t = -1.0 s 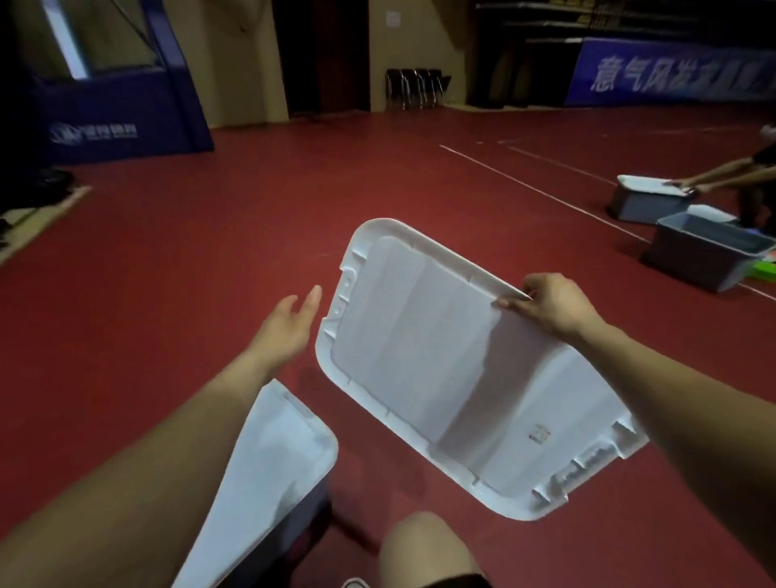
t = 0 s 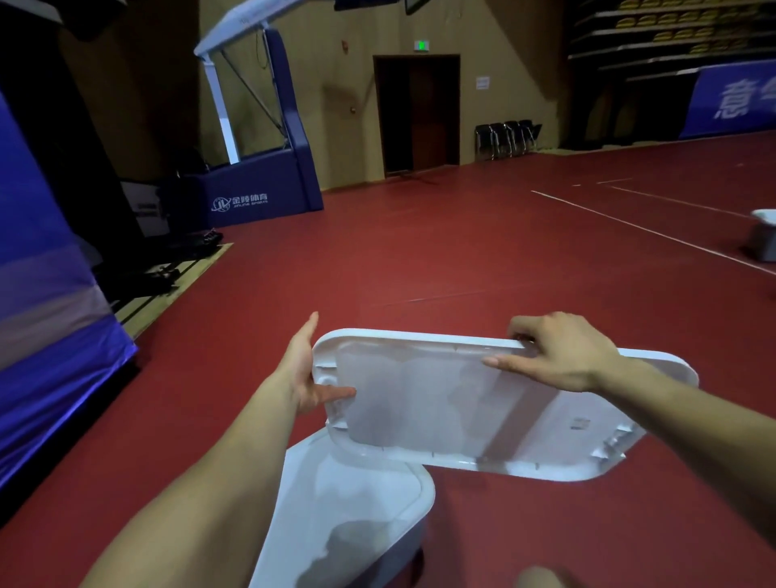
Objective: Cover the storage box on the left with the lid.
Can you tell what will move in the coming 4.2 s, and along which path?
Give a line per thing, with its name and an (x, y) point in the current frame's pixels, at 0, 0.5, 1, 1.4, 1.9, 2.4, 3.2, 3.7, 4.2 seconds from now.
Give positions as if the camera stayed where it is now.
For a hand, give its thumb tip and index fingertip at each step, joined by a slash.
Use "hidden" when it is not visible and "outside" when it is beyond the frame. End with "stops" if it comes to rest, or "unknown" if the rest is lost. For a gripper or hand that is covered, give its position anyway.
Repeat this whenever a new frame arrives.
white plastic storage box lid: (491, 402) (485, 405) (438, 393) (272, 387) outside outside hidden hidden hidden
left hand: (325, 308)/(339, 339) (312, 309)/(329, 344) (275, 317)/(291, 350) (101, 372)/(135, 416) outside unknown
right hand: (490, 357)/(526, 350) (499, 318)/(515, 350) (450, 307)/(469, 345) (373, 304)/(394, 342) (195, 310)/(264, 313) outside/(33, 401) unknown

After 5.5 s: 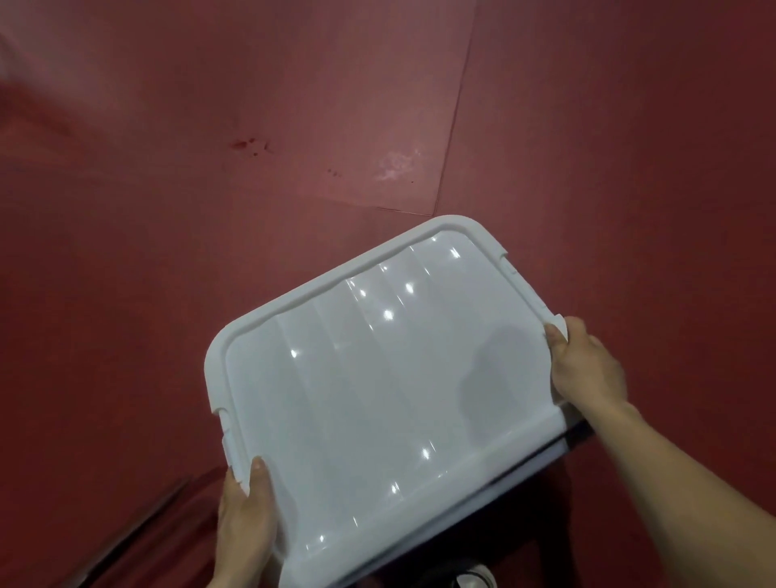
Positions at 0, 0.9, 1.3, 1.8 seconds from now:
white plastic storage box lid: (388, 398) (408, 400) stops
left hand: (255, 459)/(248, 455) (220, 420)/(236, 446) (235, 415)/(253, 449) (252, 424)/(217, 431)
right hand: (553, 326)/(565, 330) (543, 316)/(557, 328) (525, 301)/(553, 317) (521, 307)/(543, 313)

